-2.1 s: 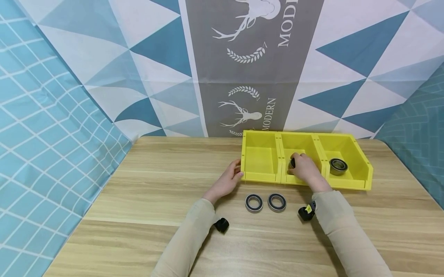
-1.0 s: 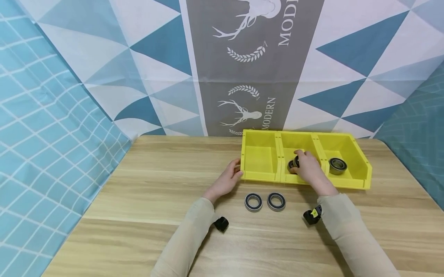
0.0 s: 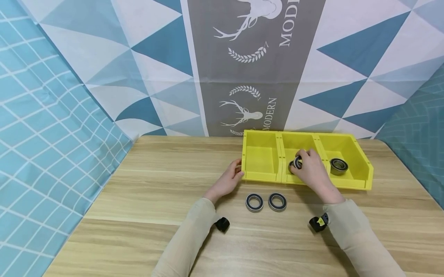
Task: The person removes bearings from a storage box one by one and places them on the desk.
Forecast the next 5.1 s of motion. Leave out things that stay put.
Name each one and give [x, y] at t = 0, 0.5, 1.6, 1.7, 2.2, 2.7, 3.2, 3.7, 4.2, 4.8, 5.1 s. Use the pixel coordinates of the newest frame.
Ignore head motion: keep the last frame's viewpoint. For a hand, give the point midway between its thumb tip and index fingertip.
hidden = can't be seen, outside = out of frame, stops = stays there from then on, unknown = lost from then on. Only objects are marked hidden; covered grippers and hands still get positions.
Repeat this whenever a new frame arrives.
black and silver ball bearing: [300, 162] [300, 165] [306, 182] [306, 183] [305, 187] [304, 190] [304, 192] [304, 196] [304, 200] stops
right hand: [293, 162] [294, 165] [298, 182] [298, 183] [296, 189] [296, 192] [296, 194] [297, 202] [299, 207] stops

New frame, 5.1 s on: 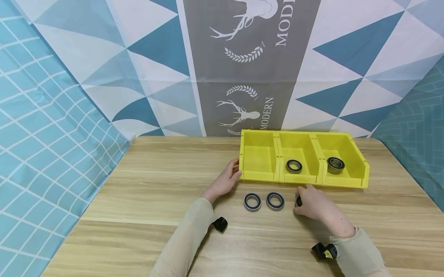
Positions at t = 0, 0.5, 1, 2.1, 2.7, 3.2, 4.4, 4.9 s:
right hand: [295, 208] [295, 210] [295, 212] [294, 206] [293, 206] [293, 206] [295, 200] [295, 167]

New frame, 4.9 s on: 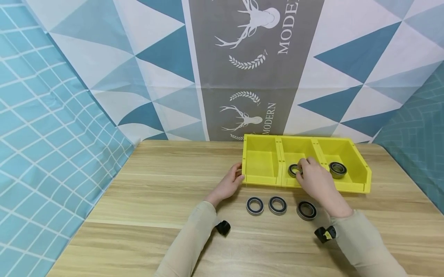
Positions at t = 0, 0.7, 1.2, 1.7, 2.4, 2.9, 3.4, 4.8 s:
right hand: [297, 171] [287, 165] [285, 168] [285, 170] [287, 171] [288, 173] [287, 173] [291, 170]

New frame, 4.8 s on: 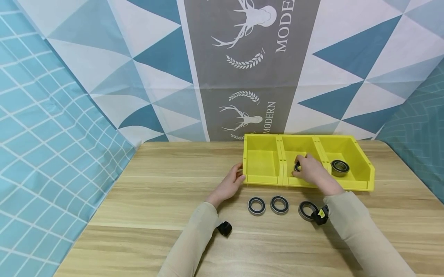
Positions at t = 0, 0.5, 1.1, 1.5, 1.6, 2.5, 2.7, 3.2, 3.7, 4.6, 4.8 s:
black and silver ball bearing: [298, 166] [301, 167] [303, 170] [306, 173] [307, 174] [316, 184] [317, 186] [323, 191] [326, 197] [327, 202] [327, 202]
right hand: [292, 169] [294, 168] [296, 171] [301, 174] [301, 174] [310, 187] [311, 189] [316, 196] [321, 202] [324, 209] [325, 210]

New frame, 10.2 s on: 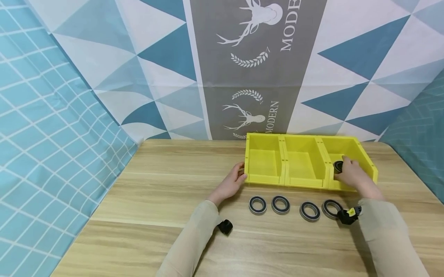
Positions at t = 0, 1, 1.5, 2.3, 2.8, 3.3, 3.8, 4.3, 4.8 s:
black and silver ball bearing: [340, 165] [338, 168] [338, 168] [339, 167] [340, 167] [342, 168] [344, 169] [346, 168] [350, 169]
right hand: [338, 166] [333, 169] [334, 169] [335, 170] [338, 171] [339, 170] [339, 170] [341, 172] [346, 172]

